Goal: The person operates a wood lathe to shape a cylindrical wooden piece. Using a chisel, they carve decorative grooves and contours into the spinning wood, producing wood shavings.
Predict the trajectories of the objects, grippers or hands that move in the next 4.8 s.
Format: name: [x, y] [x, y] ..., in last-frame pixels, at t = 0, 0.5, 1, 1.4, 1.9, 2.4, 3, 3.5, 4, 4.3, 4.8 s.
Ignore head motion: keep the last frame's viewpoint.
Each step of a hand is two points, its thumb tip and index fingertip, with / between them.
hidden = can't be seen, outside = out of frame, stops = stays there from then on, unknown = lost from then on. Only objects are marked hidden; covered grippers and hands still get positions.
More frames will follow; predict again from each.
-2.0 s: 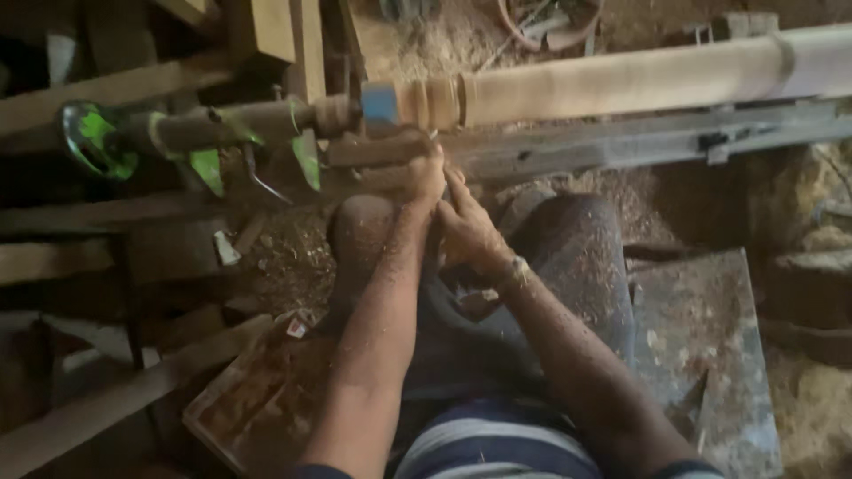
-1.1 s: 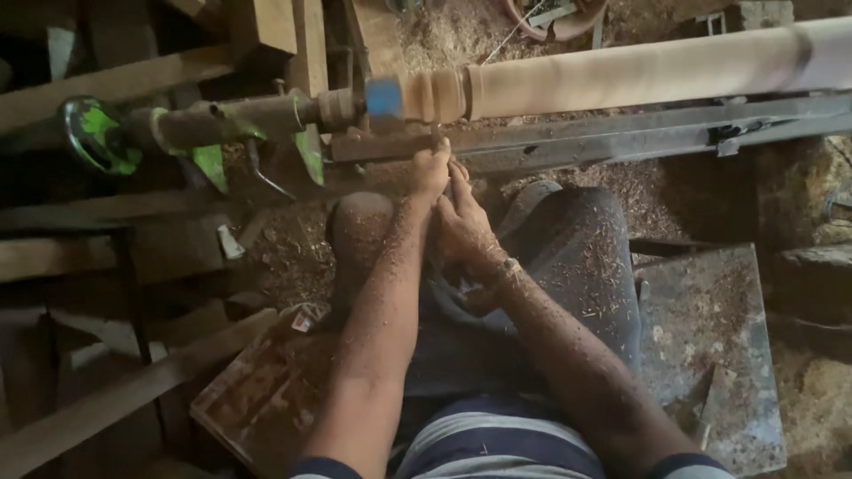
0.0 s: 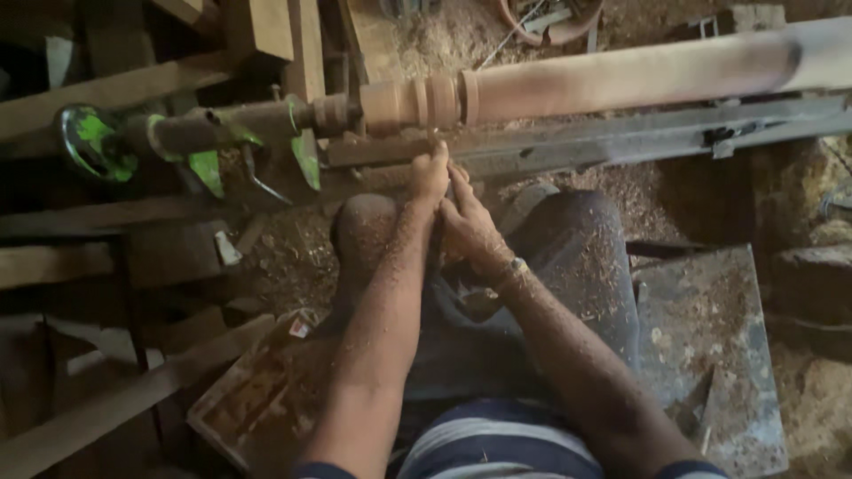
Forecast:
woodturning chisel: [447, 190] [446, 189] [449, 190] [448, 190] [471, 189] stops
left hand: [440, 137]/[450, 161] [435, 142]/[447, 162] [440, 138]/[454, 162] [439, 141]/[454, 165] [467, 143]/[479, 165] [465, 140]/[477, 164] [464, 139]/[476, 163] [461, 142]/[472, 167] [464, 143]/[475, 169] stops
right hand: [442, 204]/[453, 164] [440, 200]/[451, 160] [444, 201]/[453, 162] [443, 201]/[447, 161] [467, 202]/[480, 165] [465, 202]/[478, 166] [465, 205]/[475, 170] [461, 194]/[472, 158] stops

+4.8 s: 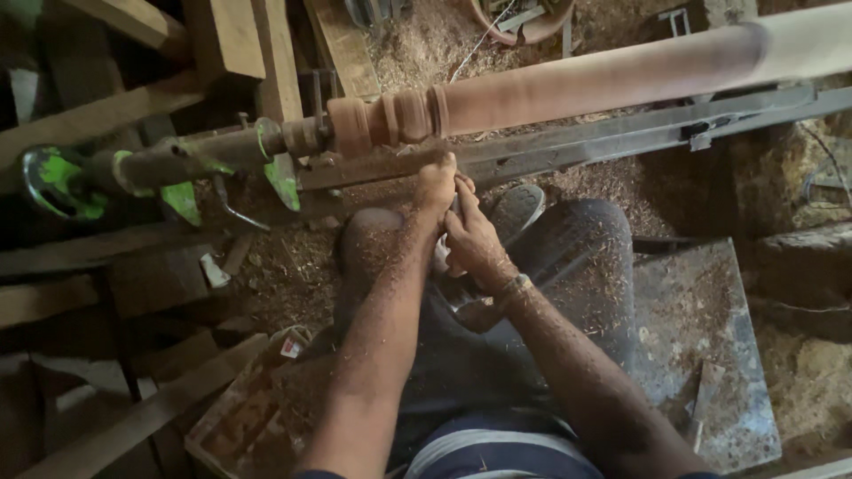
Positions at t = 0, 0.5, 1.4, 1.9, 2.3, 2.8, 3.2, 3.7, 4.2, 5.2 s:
right hand: [445, 211]/[458, 172] [444, 211]/[459, 172] [451, 218]/[459, 180] [460, 210]/[474, 177] [445, 216]/[458, 181] [462, 217]/[473, 180] [455, 217]/[470, 183] [461, 216]/[476, 181] [471, 219]/[476, 182] [465, 212]/[472, 176]

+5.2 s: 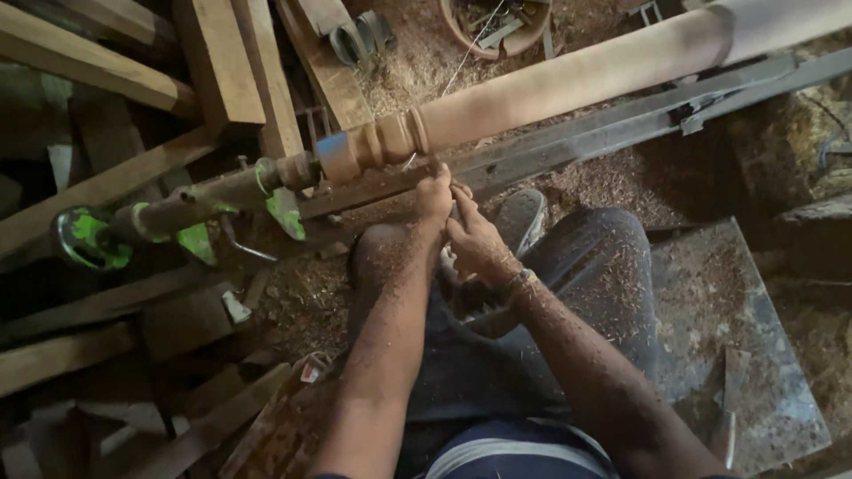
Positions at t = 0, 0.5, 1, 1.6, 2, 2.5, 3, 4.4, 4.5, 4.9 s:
left hand: [442, 163]/[459, 187] [441, 165]/[454, 182] [438, 165]/[451, 182] [438, 162]/[458, 184] [430, 162]/[452, 181] [428, 160]/[447, 176] [433, 161]/[450, 185] [437, 157]/[457, 183] [437, 157]/[455, 179] [436, 160]/[444, 176]
right hand: [448, 220]/[453, 185] [446, 225]/[451, 190] [444, 223]/[451, 189] [448, 221]/[449, 186] [445, 217]/[447, 183] [442, 222]/[442, 186] [443, 219]/[447, 181] [444, 234]/[439, 196] [450, 244]/[435, 207] [450, 212]/[448, 177]

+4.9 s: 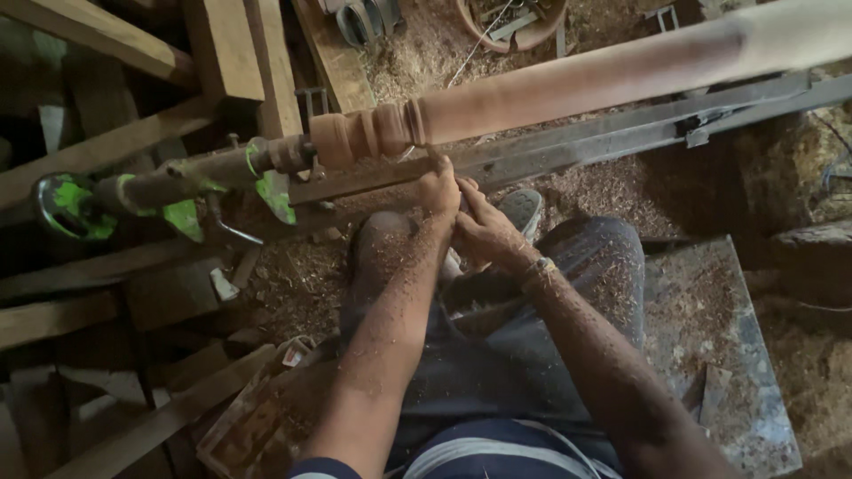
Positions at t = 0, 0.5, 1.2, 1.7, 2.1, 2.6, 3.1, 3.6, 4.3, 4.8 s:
right hand: [455, 210]/[456, 173] [451, 219]/[460, 185] [449, 215]/[452, 166] [451, 214]/[458, 177] [441, 223]/[457, 187] [445, 222]/[443, 177] [440, 223]/[435, 187] [441, 211]/[448, 173] [448, 216]/[449, 176] [447, 215]/[449, 176]

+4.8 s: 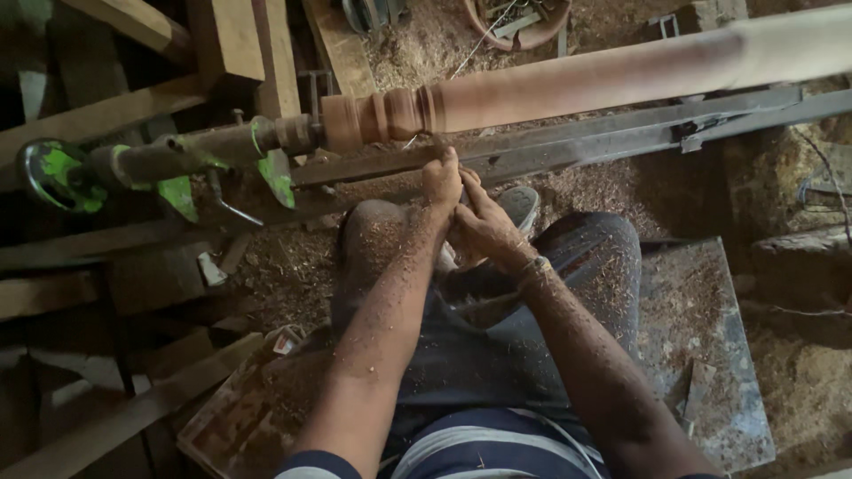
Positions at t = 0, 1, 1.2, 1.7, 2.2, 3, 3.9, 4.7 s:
woodturning chisel: [462, 194] [461, 196] [460, 194] [463, 196] [457, 190] [446, 191] stops
right hand: [457, 205]/[460, 167] [455, 208]/[466, 169] [454, 210]/[464, 171] [455, 208]/[463, 168] [452, 205]/[457, 167] [442, 207]/[443, 171] stops

